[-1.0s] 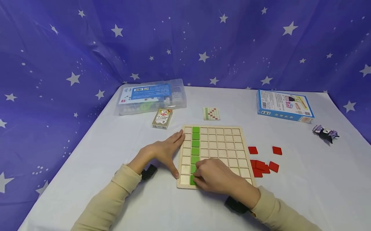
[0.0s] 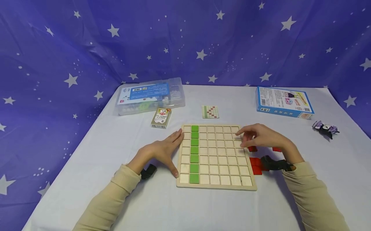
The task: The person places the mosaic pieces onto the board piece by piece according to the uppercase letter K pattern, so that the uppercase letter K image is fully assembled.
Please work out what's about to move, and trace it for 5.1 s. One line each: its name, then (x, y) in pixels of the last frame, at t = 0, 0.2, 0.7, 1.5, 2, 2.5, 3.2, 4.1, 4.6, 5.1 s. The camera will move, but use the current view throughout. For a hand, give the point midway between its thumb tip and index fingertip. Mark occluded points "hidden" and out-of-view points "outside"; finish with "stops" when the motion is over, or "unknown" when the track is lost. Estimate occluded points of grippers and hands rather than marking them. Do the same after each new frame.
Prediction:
red square tile: (253, 149) (253, 149) (250, 147) (231, 143) (219, 141) (204, 150) stops
right hand: (238, 142) (253, 145) (250, 150) (242, 138) (214, 140) (203, 149) (203, 152) (208, 151) (205, 152) (201, 152)

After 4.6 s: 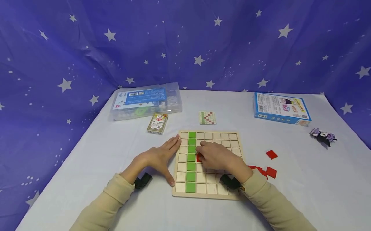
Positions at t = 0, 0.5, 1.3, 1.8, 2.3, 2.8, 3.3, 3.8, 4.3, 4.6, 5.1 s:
red square tile: (271, 155) (271, 155) (271, 155) (271, 155) (271, 155) (271, 155) (298, 147) (283, 143) (210, 145) (210, 149) (208, 149)
right hand: (202, 159) (198, 158) (201, 160) (199, 161) (225, 149) (274, 153) (298, 148) (281, 141) (211, 141) (209, 148) (209, 152)

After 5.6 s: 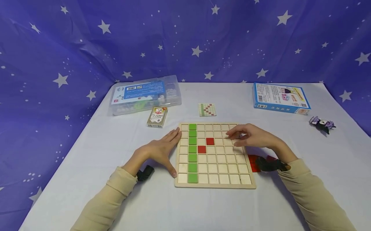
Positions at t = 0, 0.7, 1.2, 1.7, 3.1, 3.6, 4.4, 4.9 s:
red square tile: (271, 158) (281, 153) (281, 146) (256, 141) (218, 134) stops
red square tile: (258, 160) (258, 160) (258, 160) (258, 160) hidden hidden (259, 160) (264, 153)
right hand: (229, 141) (276, 155) (277, 148) (256, 141) (219, 134) (221, 137) (252, 162) (255, 158)

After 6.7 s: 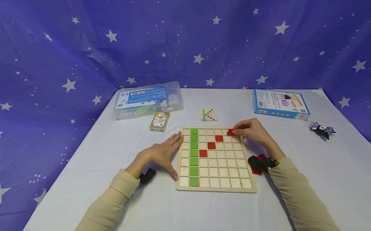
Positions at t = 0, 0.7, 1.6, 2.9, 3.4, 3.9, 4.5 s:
red square tile: (261, 157) (261, 157) (261, 157) (251, 147) (215, 148) (211, 159) (210, 160)
right hand: (233, 131) (228, 129) (230, 138) (253, 148) (219, 149) (214, 158) (214, 160)

